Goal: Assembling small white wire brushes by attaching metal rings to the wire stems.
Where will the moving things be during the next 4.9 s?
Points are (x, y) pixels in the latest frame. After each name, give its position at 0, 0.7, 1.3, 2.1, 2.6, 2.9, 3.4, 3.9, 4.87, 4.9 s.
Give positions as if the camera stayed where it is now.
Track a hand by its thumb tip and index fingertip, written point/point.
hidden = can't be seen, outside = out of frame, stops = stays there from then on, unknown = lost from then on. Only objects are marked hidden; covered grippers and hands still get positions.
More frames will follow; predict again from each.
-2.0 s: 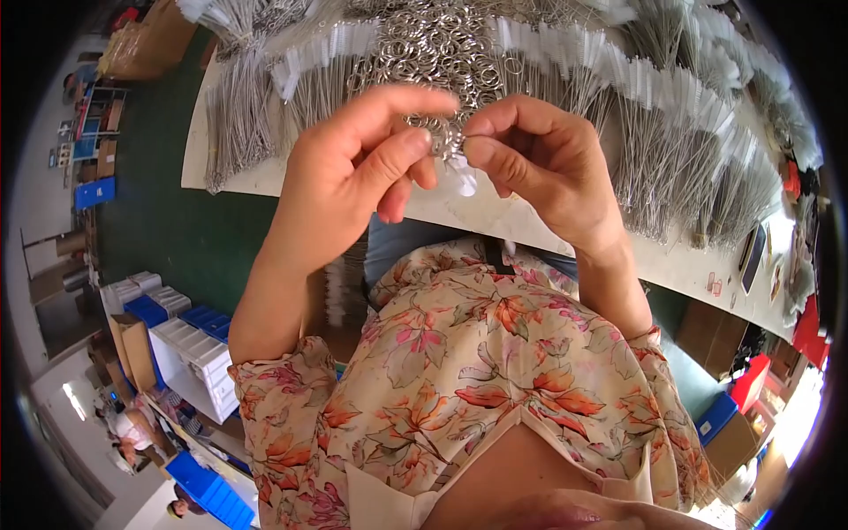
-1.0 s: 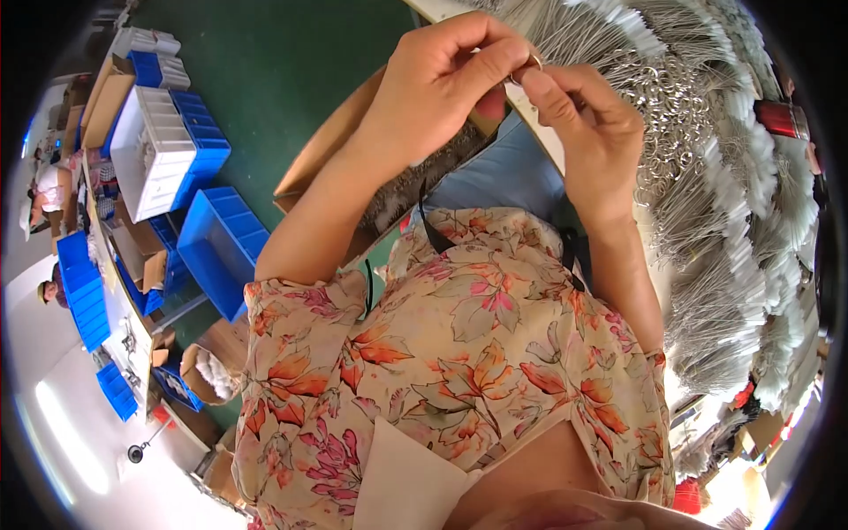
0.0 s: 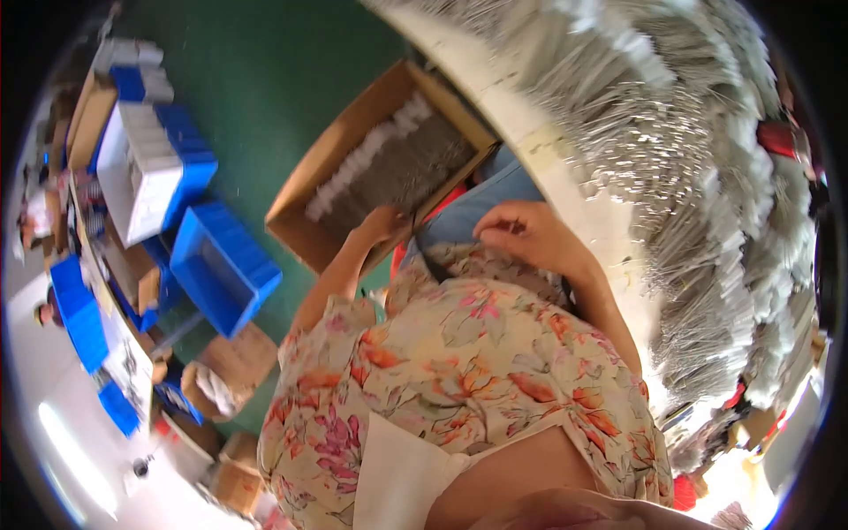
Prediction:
bunch of white wire brushes: hidden hidden (739, 139) (799, 197) (771, 205) (773, 218) (760, 204) (811, 266) (820, 312) hidden
white wire brush: hidden hidden hidden hidden outside (653, 10) (613, 19) (589, 14) (646, 16) (667, 32)
left hand: (397, 227)/(396, 223) outside unknown
right hand: (487, 236)/(484, 233) (704, 309)/(701, 296) (740, 151)/(742, 152) (802, 206)/(798, 201) (763, 220)/(763, 221) (765, 231)/(765, 231) (748, 218)/(749, 215) (813, 270)/(812, 267) (810, 309)/(807, 300) (818, 308)/(817, 297)

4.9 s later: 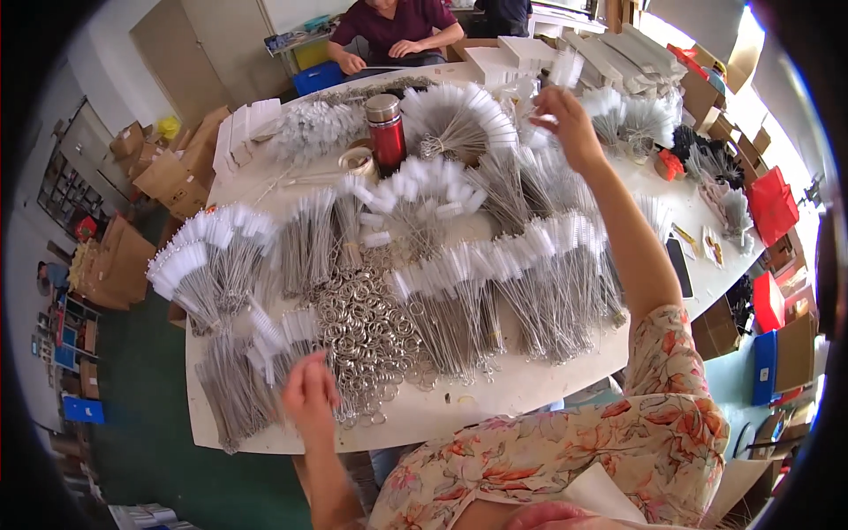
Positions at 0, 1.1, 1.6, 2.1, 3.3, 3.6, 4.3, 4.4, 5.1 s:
bunch of white wire brushes: (559, 79) (625, 328) (508, 440) (599, 361) (485, 399) (489, 392) (421, 412) stops
metal ring: hidden hidden hidden (433, 377) (424, 419) (420, 419) (415, 412) (415, 409) (405, 411)
left hand: (314, 364)/(324, 354) (484, 396)/(481, 388) (478, 432)/(470, 426) (433, 386)/(432, 382) (413, 412)/(415, 401) (417, 419)/(417, 402) (412, 418)/(403, 399) (414, 416)/(405, 397) (400, 417)/(395, 399)
right hand: (551, 95)/(538, 100) (561, 355)/(563, 354) (482, 423)/(486, 429) (530, 388)/(533, 383) (436, 433)/(434, 427) (435, 437)/(434, 429) (425, 410)/(424, 411) stops

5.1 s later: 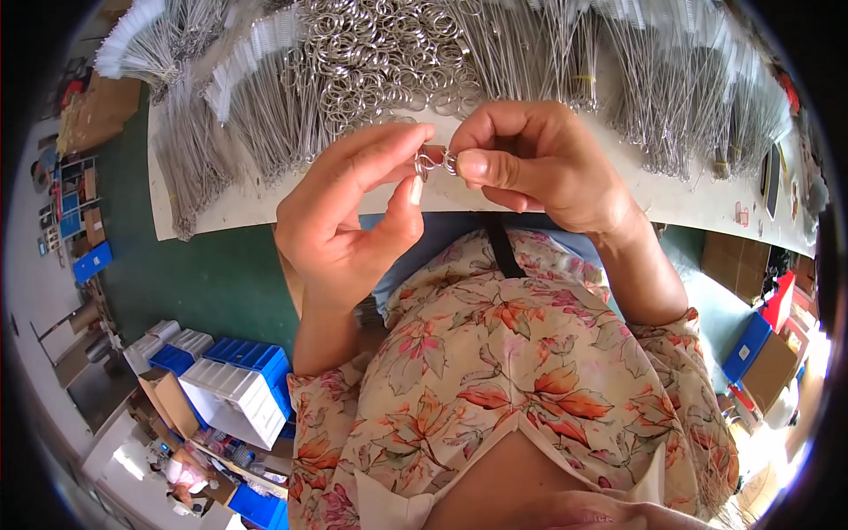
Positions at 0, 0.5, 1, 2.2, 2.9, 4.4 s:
bunch of white wire brushes: (448, 163) (444, 171) (440, 168) (440, 182) (444, 173) (549, 170)
metal ring: (424, 162) (401, 161) (422, 163) (435, 176) (442, 171) (456, 179)
left hand: (410, 175)/(407, 130) (400, 176)/(392, 126) (415, 169)/(413, 130) (434, 189)/(429, 147) (435, 182)/(435, 141) (168, 168)/(172, 170)
right hand: (460, 158)/(456, 171) (458, 174)/(455, 170) (458, 172)/(458, 171) (469, 186)/(462, 181) (467, 174)/(463, 175) (491, 356)/(492, 320)

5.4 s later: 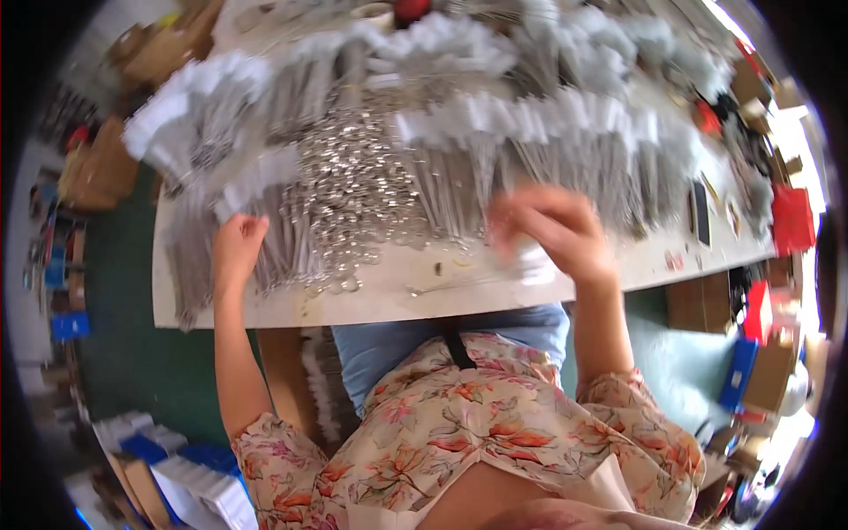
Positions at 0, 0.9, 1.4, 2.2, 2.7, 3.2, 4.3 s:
second bunch of white wire brushes: hidden (586, 85) (713, 159) (640, 124) (625, 95) (453, 314) (668, 300)
thin white wire brush: (236, 209) (217, 170) (272, 249) (214, 216) (363, 161) (417, 315) hidden
left hand: (258, 218)/(252, 220) (242, 200)/(242, 197) (286, 259)/(317, 251) (241, 242)/(265, 234) (413, 217)/(424, 192) (474, 242)/(469, 221) (411, 284)/(398, 281)
right hand: (543, 236)/(531, 232) (582, 101)/(569, 109) (697, 163)/(700, 169) (646, 129)/(638, 129) (609, 112)/(588, 115) (509, 203)/(484, 197) (604, 277)/(601, 274)

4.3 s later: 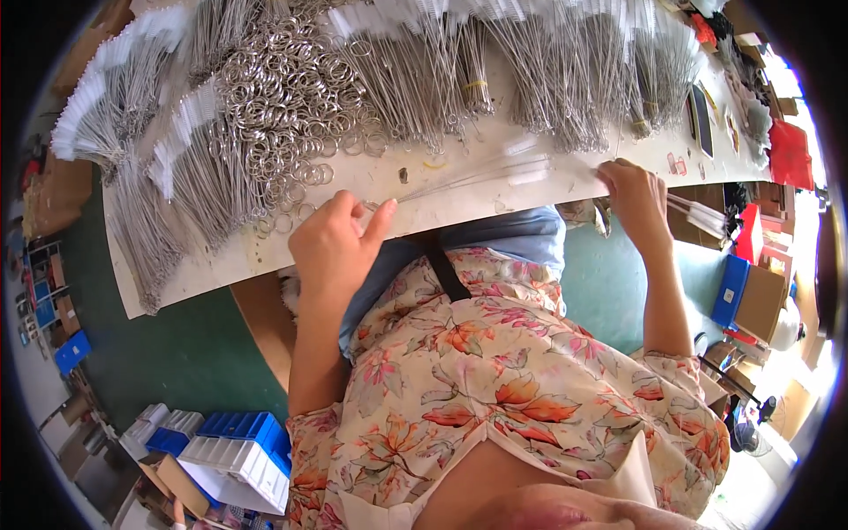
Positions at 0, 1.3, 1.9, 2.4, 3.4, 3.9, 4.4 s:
bunch of white wire brushes: (477, 175) (386, 236) (399, 223) (378, 214) (325, 264) (303, 329) (292, 388)
metal ring: (371, 207) (345, 202) (351, 189) (333, 168) (304, 217) (268, 333) (253, 403)
second bunch of white wire brushes: (678, 207) (390, 222) (398, 217) (374, 208) hidden hidden hidden
left hand: (371, 203)/(356, 203) (353, 213)/(322, 161) (343, 187)/(341, 140) (335, 176)/(309, 129) (294, 212)/(292, 198) (266, 320)/(267, 311) (253, 387)/(250, 373)
right hand: (602, 176)/(598, 172) (391, 188)/(375, 188) (380, 179)/(376, 176) (370, 162)/(364, 169) (349, 206)/(345, 199) (297, 294)/(300, 282) (277, 365)/(276, 354)

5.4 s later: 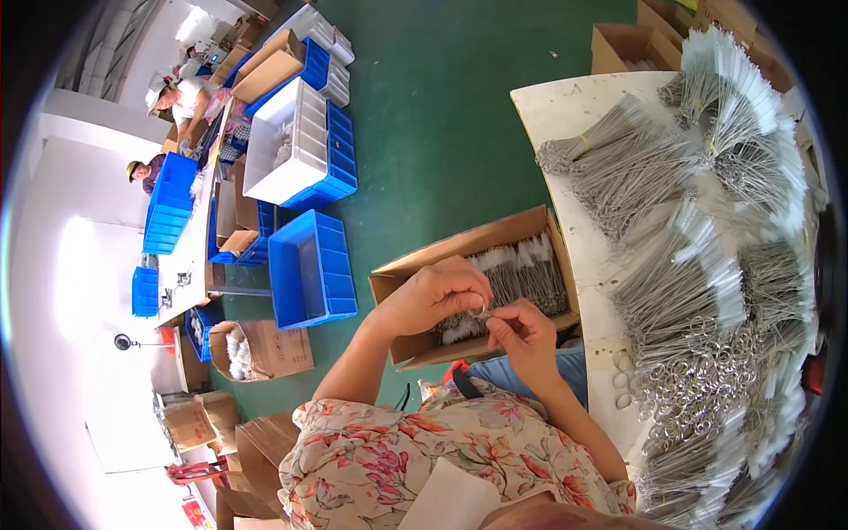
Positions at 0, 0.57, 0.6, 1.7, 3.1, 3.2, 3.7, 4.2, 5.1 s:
bunch of white wire brushes: (477, 318) (499, 306) (495, 307) (442, 303) hidden hidden hidden hidden hidden
metal ring: (480, 310) (506, 280) (505, 281) (505, 346) hidden hidden hidden hidden hidden
left hand: (483, 303)/(481, 302) (499, 272)/(509, 282) (498, 271)/(509, 280) (494, 352)/(504, 336) (755, 177)/(751, 173) (759, 178)/(761, 168) (752, 139)/(748, 130) unknown
right hand: (490, 325)/(491, 321) (503, 303)/(513, 294) (502, 302)/(513, 292) (515, 346)/(510, 347) (638, 499)/(639, 485) (643, 515)/(645, 502) (747, 484)/(748, 476) (782, 404)/(778, 407) unknown

